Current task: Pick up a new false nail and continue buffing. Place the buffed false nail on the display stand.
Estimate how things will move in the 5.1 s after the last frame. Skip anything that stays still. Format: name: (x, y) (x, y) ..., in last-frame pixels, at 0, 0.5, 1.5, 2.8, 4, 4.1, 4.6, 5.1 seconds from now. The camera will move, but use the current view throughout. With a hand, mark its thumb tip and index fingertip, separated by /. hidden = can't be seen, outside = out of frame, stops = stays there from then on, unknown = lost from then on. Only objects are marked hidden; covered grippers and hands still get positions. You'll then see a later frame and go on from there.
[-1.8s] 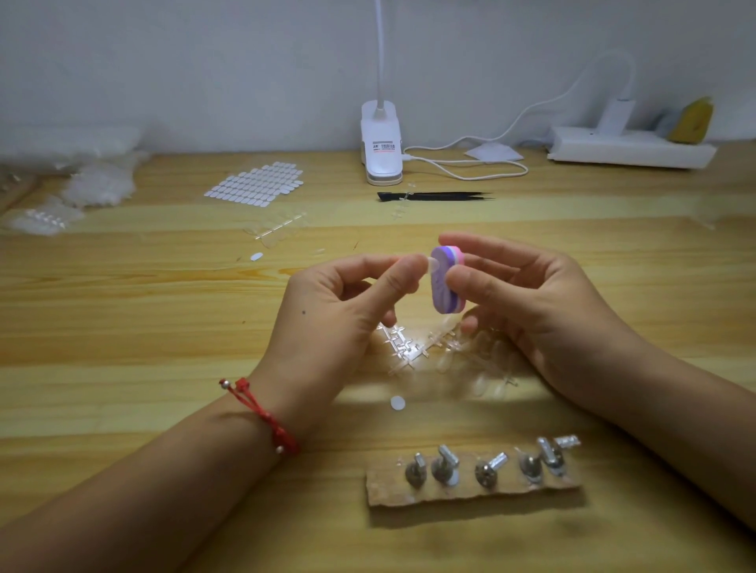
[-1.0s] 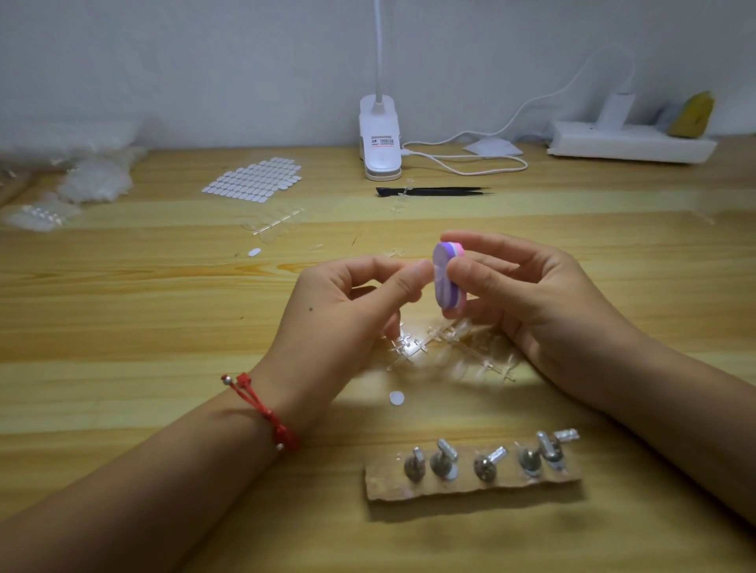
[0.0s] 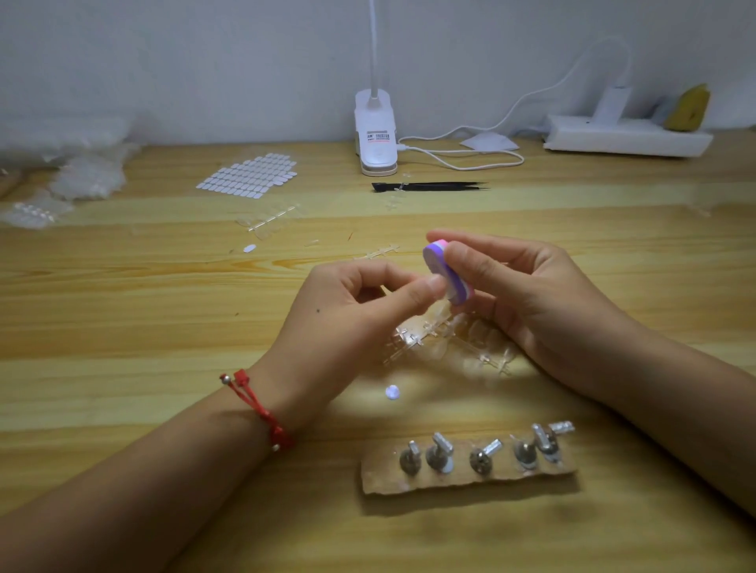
purple and pink nail buffer: (446, 272) (448, 278) (435, 277) (443, 277) (489, 303) (490, 305) (514, 274) (524, 277)
clear false nail: (445, 282) (436, 269) (413, 255) (469, 305) (437, 282) (436, 282) (468, 234) (484, 245)
left hand: (448, 277)/(442, 306) (444, 273)/(439, 297) (419, 255)/(414, 282) (469, 299)/(458, 320) (457, 290)/(445, 248) (457, 291)/(445, 252) (490, 283)/(479, 202) (525, 268)/(494, 237)
right hand: (456, 258)/(420, 239) (448, 259)/(414, 247) (453, 265)/(430, 250) (443, 265)/(417, 251) (437, 275)/(440, 305) (438, 275)/(444, 307) (470, 238)/(473, 256) (481, 243)/(498, 264)

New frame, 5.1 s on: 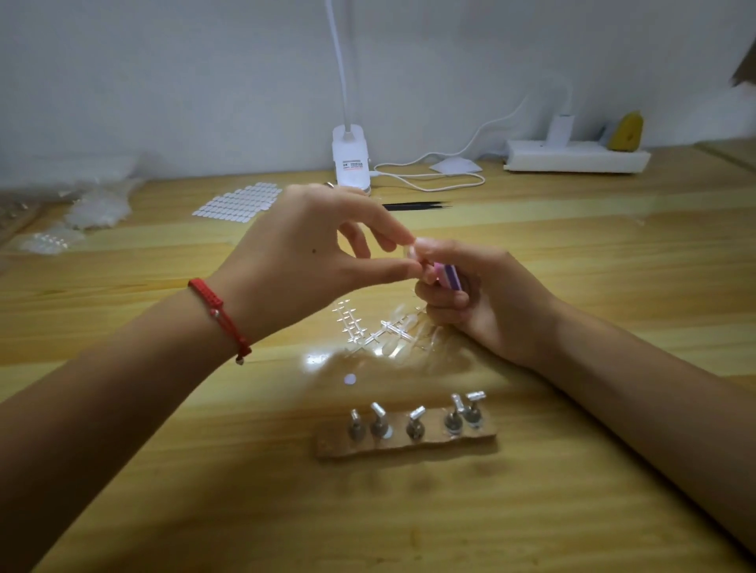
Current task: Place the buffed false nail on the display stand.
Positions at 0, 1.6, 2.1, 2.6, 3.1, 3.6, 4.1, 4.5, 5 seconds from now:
purple and pink nail buffer: (448, 276) (461, 254) (460, 255) (458, 257) (556, 313) (546, 370) (545, 371) (544, 374) (534, 370)
clear false nail: (412, 252) hidden hidden hidden hidden (472, 396) stops
cardboard nail display stand with metal holders: (406, 432) (484, 423) (484, 428) (484, 433) (481, 429) stops
left hand: (436, 267)/(421, 245) (508, 417)/(449, 401) unknown
right hand: (414, 250)/(426, 266) (441, 229)/(437, 238) (440, 229)/(436, 235) (437, 232)/(434, 240) (468, 348)/(479, 342) (481, 407)/(479, 408) (489, 395)/(478, 412) (489, 397)/(478, 414) (458, 409)/(482, 423)

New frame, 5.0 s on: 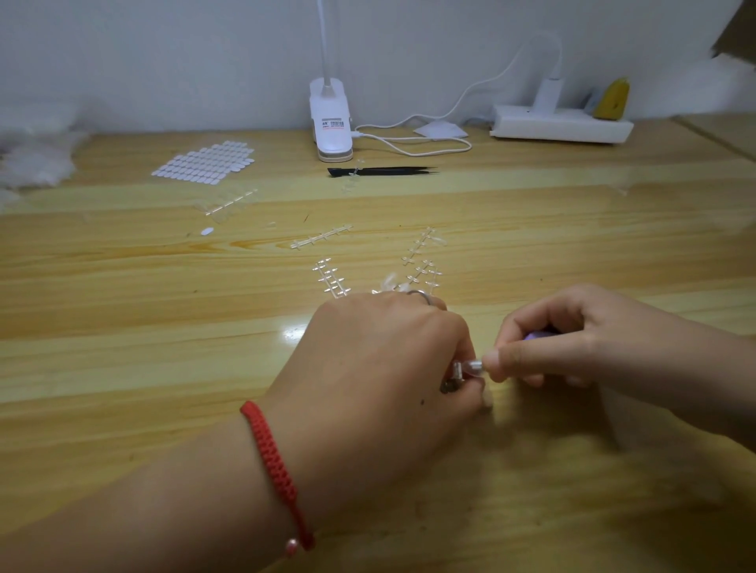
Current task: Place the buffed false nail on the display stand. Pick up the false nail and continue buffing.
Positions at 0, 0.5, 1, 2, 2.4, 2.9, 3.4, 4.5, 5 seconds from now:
purple and pink nail buffer: (543, 337) (564, 343) (544, 353) (550, 359) (561, 348) (553, 364) (553, 354) (531, 250) (451, 265)
cardboard nail display stand with metal holders: (481, 396) (462, 386) (442, 386) (451, 389) (450, 391) (449, 392) (409, 400) (410, 415) (410, 415)
clear plastic sprue of false nails: hidden hidden (432, 299) (432, 299) (432, 299) (432, 299) (432, 299) (432, 299) (393, 292)
left hand: (504, 373)/(464, 377) (521, 368)/(471, 363) (489, 382)/(479, 350) (489, 377)/(473, 343) (492, 378)/(474, 344) (485, 383)/(470, 355) (358, 373)/(385, 307) (332, 274)/(339, 251) (334, 284)/(337, 282)
right hand: (466, 379)/(487, 391) (491, 407)/(465, 366) (463, 404)/(445, 385) (466, 419)/(457, 390) (479, 407)/(449, 348) (478, 455)/(445, 370) (489, 436)/(453, 365) (474, 291)/(455, 255) (383, 300)/(421, 293)

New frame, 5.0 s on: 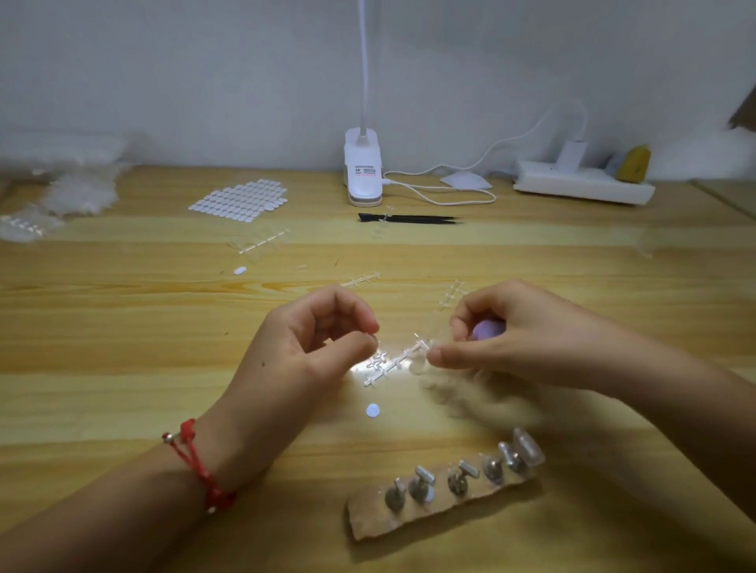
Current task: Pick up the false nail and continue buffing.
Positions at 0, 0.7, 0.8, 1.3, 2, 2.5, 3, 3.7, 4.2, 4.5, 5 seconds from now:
purple and pink nail buffer: (489, 330) (497, 338) (491, 335) (478, 327) (447, 310) (435, 317) (434, 314) (428, 324) (428, 325) (433, 322) (435, 315)
clear false nail: hidden (424, 306) (427, 309) (418, 314) (405, 280) (422, 300) (426, 310) stops
clear plastic sprue of false nails: (428, 351) (446, 329) (446, 328) (444, 341) (404, 390) stops
left hand: (375, 344)/(378, 343) (425, 309)/(426, 312) (424, 313)/(428, 316) (417, 318)/(412, 334) (400, 277)/(404, 301) (417, 290)/(420, 314) (427, 299)/(426, 325) (435, 296)/(428, 323) (425, 298)/(426, 320) (428, 295)/(424, 321) (422, 301)/(424, 325)
right hand: (419, 361)/(454, 353) (439, 312)/(448, 319) (440, 312)/(450, 325) (423, 335)/(445, 339) (450, 308)/(419, 276) (455, 317)/(424, 281) (455, 317)/(424, 286) (448, 324)/(419, 292) (447, 322)/(418, 293) (435, 321)/(425, 294) (444, 318)/(428, 292)

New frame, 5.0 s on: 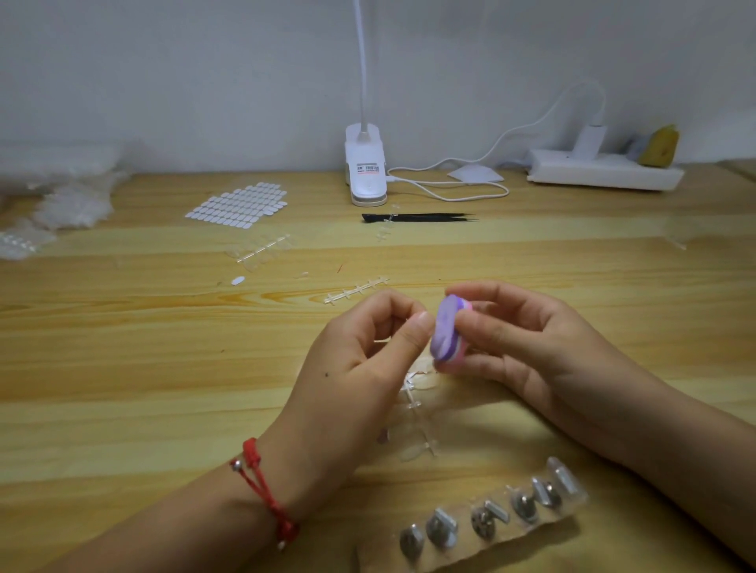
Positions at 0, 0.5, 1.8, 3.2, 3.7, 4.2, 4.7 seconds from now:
left hand: (433, 313)/(437, 341) (439, 308)/(438, 338) (428, 304)/(429, 328) stops
right hand: (460, 332)/(440, 302) (468, 329)/(441, 303) (453, 340)/(436, 295) (455, 339)/(443, 302) (465, 336)/(442, 301) (468, 332)/(445, 299) (471, 320)/(449, 290)

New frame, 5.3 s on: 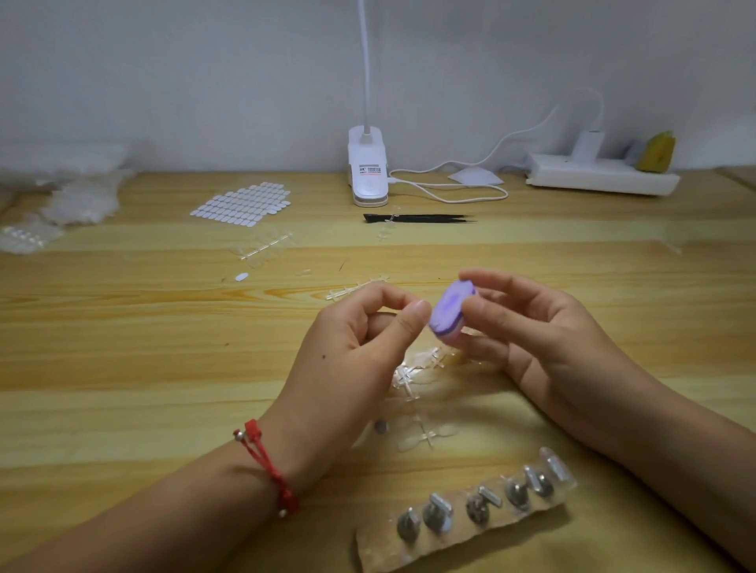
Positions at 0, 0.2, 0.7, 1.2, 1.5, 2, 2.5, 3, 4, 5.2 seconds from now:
purple and pink nail buffer: (451, 310) (446, 316) (442, 320) (433, 345) (438, 327) (439, 331) (439, 329) (438, 331) (434, 338) (440, 331)
right hand: (470, 323)/(448, 292) (467, 328)/(444, 295) (464, 328)/(447, 293) (433, 356)/(431, 315) (459, 331)/(439, 300) (461, 328)/(445, 305) (465, 327)/(443, 306) (459, 330)/(444, 306) (438, 340)/(442, 311) (463, 330)/(451, 308)

